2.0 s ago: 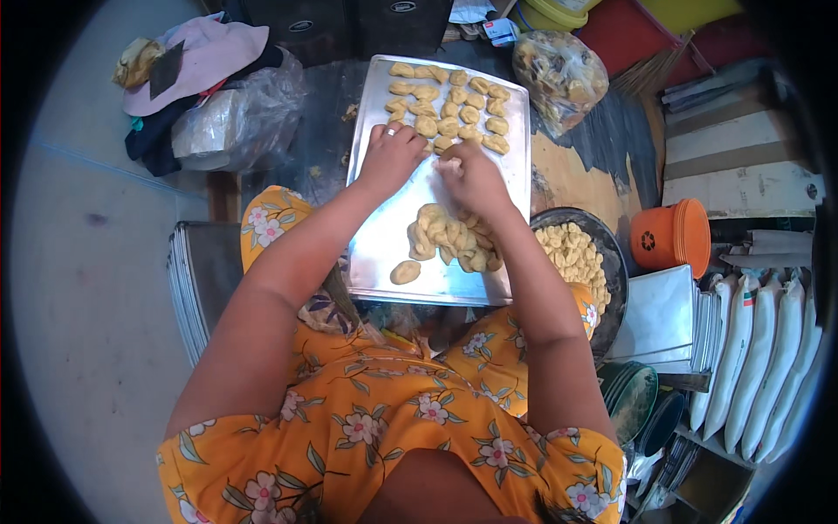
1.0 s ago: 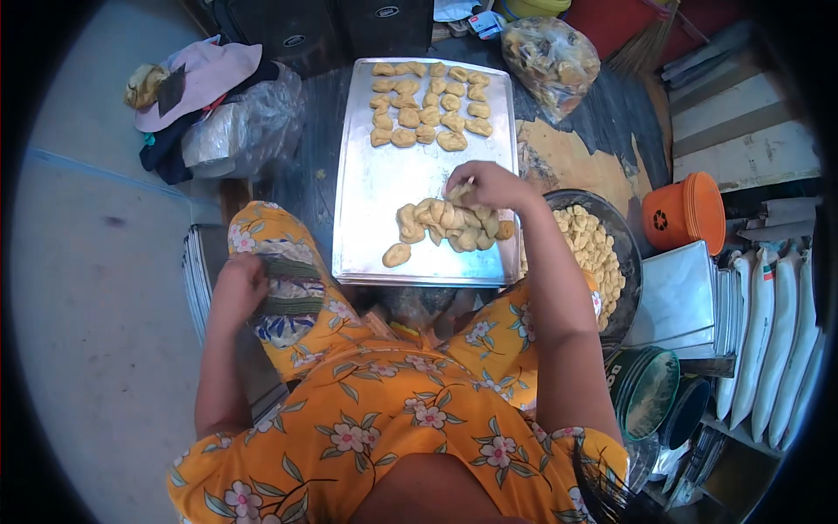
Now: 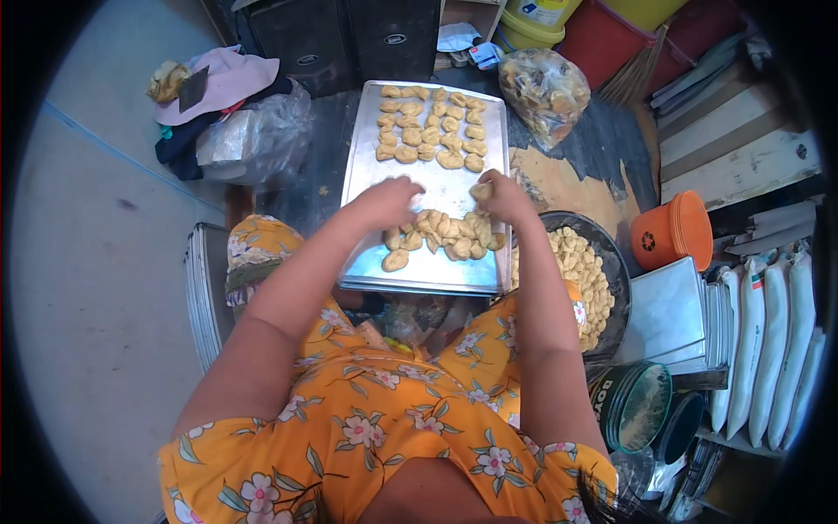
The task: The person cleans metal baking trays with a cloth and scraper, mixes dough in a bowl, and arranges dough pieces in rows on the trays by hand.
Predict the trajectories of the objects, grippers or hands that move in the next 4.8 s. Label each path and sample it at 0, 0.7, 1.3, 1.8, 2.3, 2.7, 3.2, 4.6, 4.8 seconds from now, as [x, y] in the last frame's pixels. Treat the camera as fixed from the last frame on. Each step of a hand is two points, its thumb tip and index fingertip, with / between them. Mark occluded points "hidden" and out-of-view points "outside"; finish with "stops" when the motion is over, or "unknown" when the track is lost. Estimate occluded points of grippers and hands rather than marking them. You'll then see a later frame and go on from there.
left hand: [416, 217]/[419, 195] [388, 174]/[384, 162] [402, 179]/[407, 174] [422, 175]/[428, 167] [446, 182]/[457, 175] [448, 192]/[449, 186] [442, 209]/[442, 201] [403, 200]/[404, 192] [397, 201]/[405, 190]
right hand: [482, 205]/[485, 180] [419, 184]/[425, 166] [438, 173]/[436, 163] [456, 186]/[462, 172] [473, 182]/[474, 174] [474, 189]/[484, 183] [479, 184]/[486, 178] [442, 198]/[441, 187] [408, 241]/[411, 228]

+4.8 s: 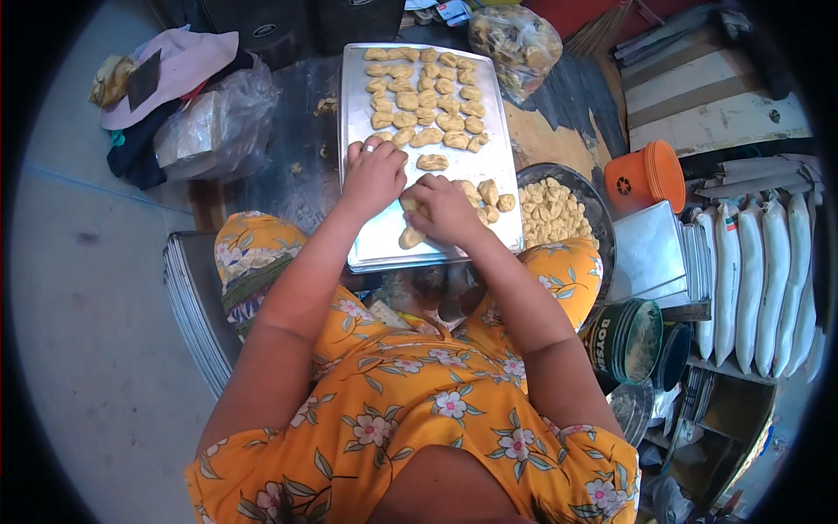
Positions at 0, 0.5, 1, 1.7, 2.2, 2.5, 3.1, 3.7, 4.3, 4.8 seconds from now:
left hand: [397, 171]/[404, 159] [399, 168]/[409, 156] [441, 165]/[450, 158] outside unknown
right hand: [415, 212]/[415, 198] [468, 183]/[472, 169] [486, 167]/[481, 159] [491, 182]/[496, 173] [485, 186]/[493, 176] [483, 184]/[491, 174] [443, 206]/[450, 189] [420, 212]/[413, 188] [431, 189]/[433, 171] [453, 192]/[459, 181]

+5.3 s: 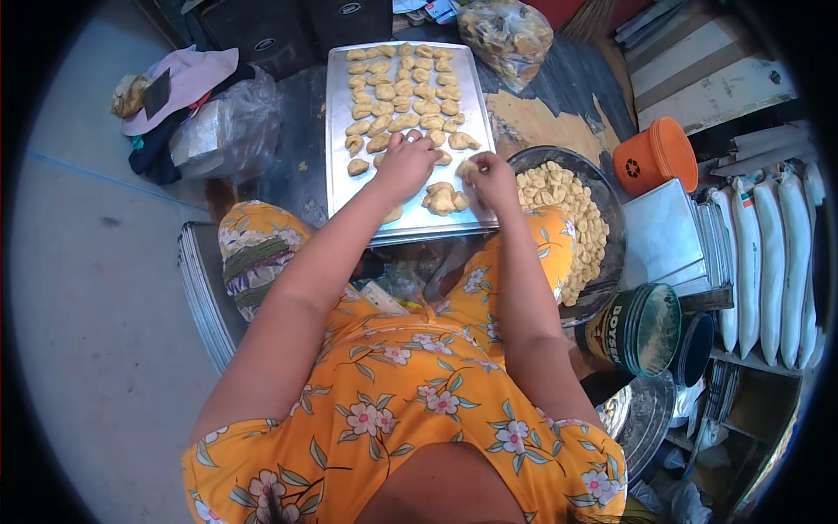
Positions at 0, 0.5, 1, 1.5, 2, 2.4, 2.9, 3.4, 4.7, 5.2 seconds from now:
oval dough piece: [394, 214] [386, 208] [376, 202] [367, 196] [359, 190] [359, 190] [361, 187] hidden hidden hidden
left hand: [429, 166]/[440, 153] [382, 221]/[393, 206] [380, 206]/[379, 190] [387, 199]/[384, 185] [440, 191]/[447, 172] [449, 187]/[453, 172] [363, 208]/[361, 187] [368, 196]/[373, 185] [394, 204]/[395, 192] [395, 211]/[395, 196]
right hand: [465, 176]/[468, 164] [445, 214]/[443, 183] [419, 197]/[423, 181] [410, 188]/[416, 172] [448, 197]/[460, 170] [473, 183]/[474, 168] [434, 188]/[440, 164] [407, 203]/[408, 179] [455, 104]/[463, 92] [465, 86]/[473, 70]

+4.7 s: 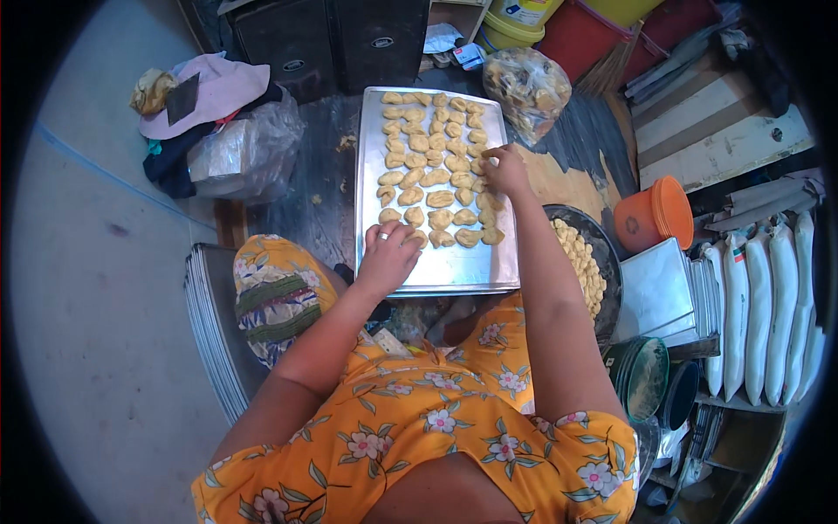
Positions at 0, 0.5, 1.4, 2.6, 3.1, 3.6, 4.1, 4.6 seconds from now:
handful of dough pieces: hidden hidden [551, 338] [421, 260] [359, 244] [376, 251] [390, 260] [434, 250]
left hand: [416, 256]/[419, 245] [417, 263]/[419, 249] [521, 346]/[533, 334] [421, 254]/[424, 239] [372, 246]/[366, 232] [390, 261]/[390, 239] [392, 252]/[400, 236] [436, 252]/[432, 233]
right hand: [480, 160]/[488, 149] [493, 145]/[501, 129] [545, 340]/[551, 333] [441, 254]/[445, 237] [398, 266]/[396, 249] [426, 267]/[420, 252] [445, 251]/[455, 239] [455, 260]/[456, 234]

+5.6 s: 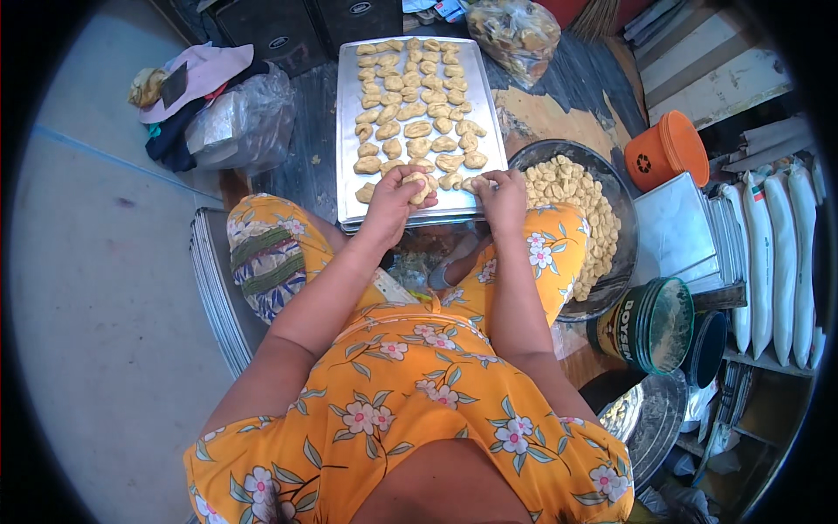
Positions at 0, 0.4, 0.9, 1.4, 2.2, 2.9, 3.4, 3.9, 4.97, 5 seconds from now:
metal baking tray: [225, 278] [225, 278] [225, 278] [249, 290] [204, 271] [266, 287] [235, 283] [128, 280] [259, 145] [273, 144]
green and blue patterned cloth: [267, 269] [267, 269] [267, 269] [261, 284] [234, 210] [234, 170] [232, 206] [121, 158] [348, 144] [364, 144]
handful of dough pieces: [418, 187] [436, 193] hidden hidden hidden hidden hidden hidden hidden hidden
left hand: [421, 185]/[423, 173] [436, 200]/[430, 171] [255, 192]/[251, 181] [244, 298]/[232, 291] [203, 292]/[200, 274] [278, 309]/[249, 298] [223, 314]/[224, 322] [107, 361]/[104, 345] [318, 190]/[300, 172] [340, 195]/[322, 173]
right hand: [478, 182]/[490, 174] [458, 192]/[460, 169] [600, 184]/[609, 169] [304, 283]/[274, 249] [247, 225]/[245, 186] [232, 160]/[234, 164] [225, 210]/[233, 173] [107, 171]/[104, 122] [301, 115]/[308, 69] [332, 110]/[334, 72]

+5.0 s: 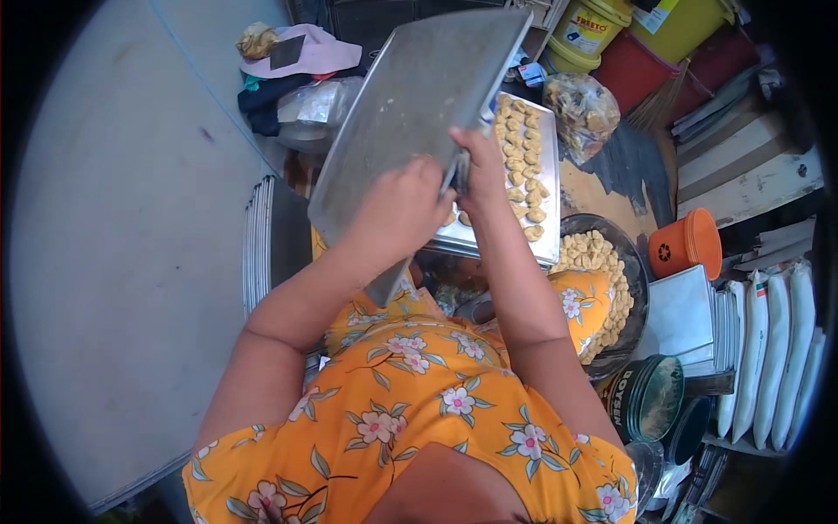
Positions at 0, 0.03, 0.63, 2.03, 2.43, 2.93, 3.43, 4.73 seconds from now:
metal baking tray: [412, 138] [417, 142] [504, 149] [491, 163] [491, 163] [491, 163] [495, 178] [492, 188]
green and blue patterned cloth: [466, 168] [474, 173] [602, 140] [369, 242] [373, 250] stops
flat black scraper: [287, 52] [287, 52] [287, 52] [299, 50] [282, 42] [533, 160] [484, 241] [511, 115]
left hand: [440, 193]/[428, 174] [453, 204]/[441, 182] [416, 164]/[414, 162] [311, 62]/[278, 54] [283, 60]/[276, 59] [473, 171]/[470, 163] [444, 162]/[430, 145] [434, 172]/[423, 154]
right hand: [451, 130]/[454, 96] [468, 137]/[470, 107] [585, 143]/[590, 134] [375, 277]/[366, 231] [402, 200]/[405, 173] [522, 171]/[519, 173] [474, 264]/[479, 232] [518, 125]/[512, 106]

